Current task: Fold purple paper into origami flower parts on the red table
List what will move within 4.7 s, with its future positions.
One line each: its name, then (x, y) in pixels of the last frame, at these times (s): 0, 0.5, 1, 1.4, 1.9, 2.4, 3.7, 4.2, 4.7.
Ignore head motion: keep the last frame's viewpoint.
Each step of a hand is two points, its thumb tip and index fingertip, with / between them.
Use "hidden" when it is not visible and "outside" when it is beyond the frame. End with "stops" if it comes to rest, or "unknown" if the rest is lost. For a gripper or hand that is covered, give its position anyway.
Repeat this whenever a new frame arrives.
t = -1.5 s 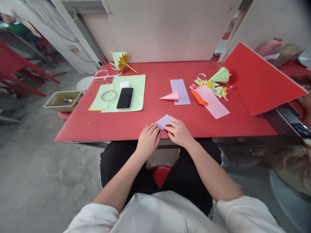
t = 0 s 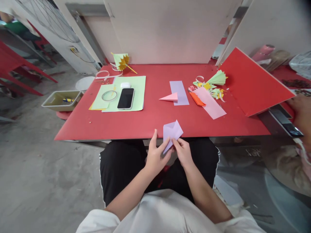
folded purple origami paper: (172, 134) (163, 139) (155, 100) (148, 83) (151, 94) (154, 102) (153, 101) (151, 95) (151, 90)
left hand: (167, 149)/(168, 139) (162, 140)/(143, 126) (156, 104)/(122, 84) (149, 88)/(143, 82) (150, 95)/(145, 86) (152, 102)/(153, 94) (151, 101)/(152, 94) (143, 92)/(132, 79) (146, 93)/(142, 87)
right hand: (172, 139)/(170, 146) (167, 144)/(167, 148) (167, 109)/(171, 96) (163, 83)/(163, 83) (162, 94)/(160, 89) (160, 99)/(158, 94) (161, 98)/(157, 92) (165, 91)/(163, 86) (165, 89)/(163, 83)

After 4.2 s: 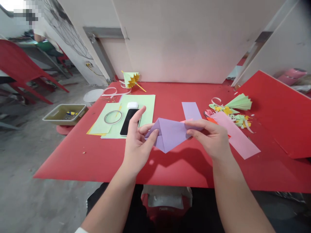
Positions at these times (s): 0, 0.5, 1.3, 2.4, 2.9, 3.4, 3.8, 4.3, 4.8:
folded purple origami paper: (169, 134) (169, 126) (167, 125) (161, 126) (162, 125) (162, 127) (160, 128) (163, 126) (162, 124)
left hand: (158, 130)/(145, 110) (162, 130)/(157, 120) (167, 133)/(161, 124) (167, 134)/(164, 129) (167, 134)/(167, 132) (159, 128)/(162, 130) (155, 126)/(157, 129) (159, 128)/(163, 133) (164, 132)/(164, 127)
right hand: (189, 129)/(186, 122) (188, 126)/(186, 118) (183, 128)/(181, 119) (177, 135)/(174, 125) (179, 133)/(176, 122) (178, 138)/(176, 126) (181, 136)/(179, 125) (181, 134)/(178, 124) (182, 133)/(175, 126)

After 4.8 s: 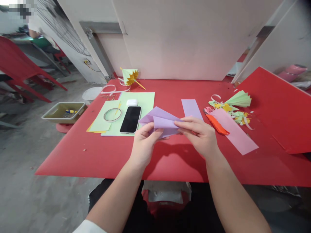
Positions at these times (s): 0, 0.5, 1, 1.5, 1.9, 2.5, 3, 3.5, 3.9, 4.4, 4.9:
folded purple origami paper: (162, 121) (161, 122) (156, 120) (159, 123) (156, 125) (153, 121) (146, 119) (146, 119) (149, 119) (154, 117) (160, 114)
left hand: (163, 129)/(164, 124) (157, 127)/(153, 115) (159, 128)/(131, 108) (168, 133)/(128, 109) (158, 125)/(124, 107) (159, 124)/(140, 109) (151, 120)/(135, 108) (151, 120)/(127, 109) (155, 122)/(123, 110) (159, 122)/(161, 124) (161, 124)/(158, 118)
right hand: (181, 129)/(175, 123) (179, 132)/(169, 123) (173, 132)/(170, 126) (166, 134)/(166, 122) (164, 137)/(164, 141) (165, 133)/(165, 137) (166, 136)/(167, 139) (164, 135)/(165, 140) (161, 139)/(161, 142) (162, 137)/(163, 140) (163, 134)/(163, 135)

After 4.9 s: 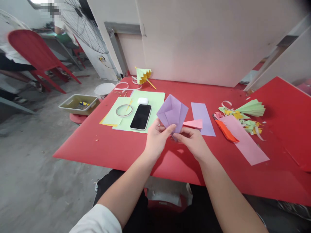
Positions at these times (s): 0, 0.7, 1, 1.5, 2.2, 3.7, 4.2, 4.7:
folded purple origami paper: (173, 114) (194, 122) (192, 123) (188, 125) (207, 118) (195, 115) (195, 116) (193, 120)
left hand: (174, 124)/(171, 117) (187, 137)/(181, 119) (185, 133)/(184, 137) (183, 131)/(180, 140) (190, 139)/(191, 125) (187, 135)/(188, 128) (187, 136)/(185, 120) (184, 138)/(187, 124)
right hand: (174, 134)/(174, 134) (194, 124)/(195, 120) (192, 124)/(193, 121) (185, 127)/(184, 123) (203, 117)/(204, 113) (193, 121)/(193, 127) (193, 123)/(194, 127) (198, 127)/(197, 125)

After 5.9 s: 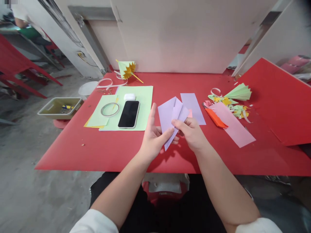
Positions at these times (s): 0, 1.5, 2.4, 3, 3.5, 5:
folded purple origami paper: (172, 118) (195, 108) (199, 106) (193, 108) (191, 109) (180, 124)
left hand: (173, 129)/(154, 107) (180, 135)/(162, 108) (171, 132)/(171, 115) (172, 133)/(164, 109) (177, 138)/(166, 110) (179, 136)/(179, 136)
right hand: (172, 120)/(175, 134) (191, 109)/(196, 128) (196, 112)/(194, 130) (193, 110)/(193, 128) (189, 109)/(197, 127) (181, 129)/(190, 137)

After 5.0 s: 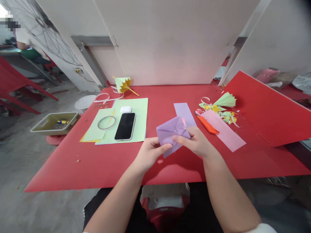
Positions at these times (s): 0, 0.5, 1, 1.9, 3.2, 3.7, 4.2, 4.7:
folded purple origami paper: (173, 134) (170, 140) (170, 155) (164, 155) (175, 164) (178, 172) (178, 169) (175, 167)
left hand: (172, 145)/(173, 145) (165, 141)/(170, 136) (176, 174)/(165, 146) (164, 167)/(156, 147) (167, 178)/(165, 170) (163, 177)/(166, 166) (166, 162)/(167, 151) (176, 186)/(175, 169)
right hand: (173, 138)/(183, 145) (174, 138)/(173, 139) (186, 143)/(175, 141) (167, 156)/(163, 150) (182, 174)/(178, 170) (185, 169)/(184, 146) (178, 161)/(174, 154) (178, 161)/(174, 155)

